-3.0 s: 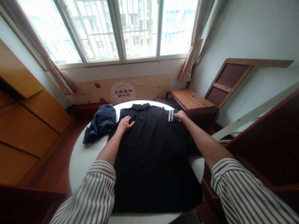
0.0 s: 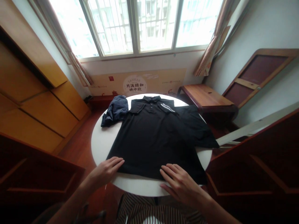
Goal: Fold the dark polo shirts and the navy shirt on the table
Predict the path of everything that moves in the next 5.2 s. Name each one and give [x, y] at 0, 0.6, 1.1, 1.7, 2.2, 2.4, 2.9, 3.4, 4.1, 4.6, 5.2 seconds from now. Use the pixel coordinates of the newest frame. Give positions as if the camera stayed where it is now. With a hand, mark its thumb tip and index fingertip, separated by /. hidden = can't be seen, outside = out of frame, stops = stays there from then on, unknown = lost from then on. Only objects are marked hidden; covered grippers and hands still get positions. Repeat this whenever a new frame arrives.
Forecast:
left hand: [116, 167]/[127, 163] [109, 164]/[121, 155] [104, 163]/[112, 160] [100, 171]/[102, 176] unknown
right hand: [162, 183]/[159, 172] [162, 175]/[156, 170] [188, 174]/[174, 163] [218, 184]/[197, 174] [197, 175]/[192, 173] [169, 137]/[167, 136] [155, 144]/[154, 133] [171, 185]/[164, 171] [166, 175]/[156, 168] [201, 191]/[194, 191] [196, 185]/[197, 188]

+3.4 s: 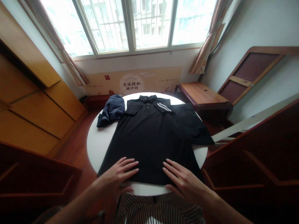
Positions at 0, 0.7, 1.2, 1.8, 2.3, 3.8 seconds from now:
black polo shirt with white sleeve stripes: [149, 141] [150, 137] [150, 139] [150, 139] [151, 139] [151, 147]
left hand: [131, 185]/[139, 169] [126, 170]/[133, 165] [115, 176]/[123, 174] [116, 172]/[125, 170] [107, 174]/[111, 176] [119, 121]/[119, 122]
right hand: [168, 184]/[162, 169] [163, 174]/[153, 167] [197, 188]/[191, 188] [193, 182]/[194, 185] [211, 179]/[203, 181] [128, 136]/[126, 128]

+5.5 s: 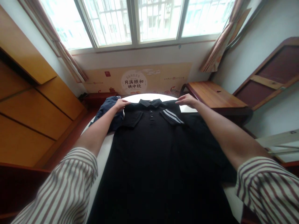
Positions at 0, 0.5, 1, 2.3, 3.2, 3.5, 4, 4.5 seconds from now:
black polo shirt with white sleeve stripes: [154, 159] [155, 160] [165, 199] [149, 155] [149, 159] [150, 163] [147, 151] [146, 154]
left hand: [132, 103]/[129, 103] [130, 102]/[127, 101] [87, 197]/[95, 198] [109, 122]/[108, 120] [100, 163]/[98, 165] [117, 167]/[117, 166] [202, 178]/[198, 168] [199, 178]/[199, 174]
right hand: [172, 103]/[176, 101] [175, 98]/[177, 98] [252, 194]/[241, 193] [181, 124]/[185, 122] [192, 162]/[201, 170] [191, 142]/[192, 146] [176, 119]/[182, 121] unknown

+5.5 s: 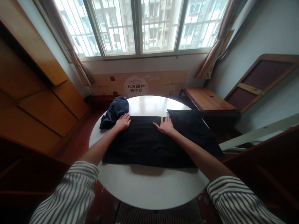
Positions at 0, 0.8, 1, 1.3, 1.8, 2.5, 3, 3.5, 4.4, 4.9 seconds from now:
black polo shirt with white sleeve stripes: [147, 141] [148, 140] [149, 140] [148, 139] [148, 139] [136, 144] stops
left hand: [132, 119]/[131, 115] [113, 137]/[112, 140] [114, 137]/[110, 136] [121, 124]/[118, 126] [120, 114]/[118, 112] unknown
right hand: [154, 123]/[163, 117] [142, 163]/[135, 155] [142, 164]/[135, 157] [141, 165]/[134, 157] [150, 162]/[144, 155] [136, 175]/[133, 166] [168, 175]/[161, 163] [185, 173]/[174, 170] [162, 121]/[161, 118] [163, 119]/[161, 117]

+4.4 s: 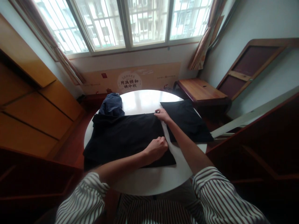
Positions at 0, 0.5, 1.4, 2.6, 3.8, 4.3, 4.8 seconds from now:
black polo shirt with white sleeve stripes: [128, 139] [129, 138] [133, 146] [132, 140] [130, 139] [129, 139] [145, 145]
left hand: [163, 146]/[164, 145] [166, 147]/[166, 147] [139, 118]/[139, 120] [95, 132]/[91, 135] [89, 142]/[88, 144] [101, 136]/[102, 132] [151, 126]/[146, 117]
right hand: [155, 114]/[154, 112] [156, 112]/[154, 110] [131, 135]/[130, 135] [122, 170]/[115, 155] [122, 170]/[114, 156] [120, 157]/[115, 149] [141, 112]/[136, 120]

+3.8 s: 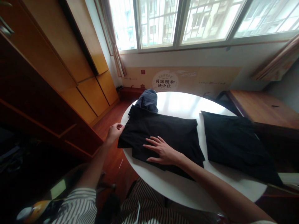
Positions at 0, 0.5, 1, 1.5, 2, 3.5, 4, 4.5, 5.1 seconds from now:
black polo shirt with white sleeve stripes: [160, 137] [160, 137] [176, 149] [182, 146] [183, 145] [179, 146] [180, 145] stops
left hand: [124, 126]/[122, 128] [136, 124]/[136, 121] [191, 133]/[185, 122] [187, 176]/[188, 155] [187, 154]/[186, 156] [166, 115]/[166, 116] [166, 115]/[166, 116] [173, 122]/[173, 122] [159, 164]/[165, 161]
right hand: [148, 162]/[143, 147] [150, 150]/[146, 141] [183, 115]/[173, 121] unknown

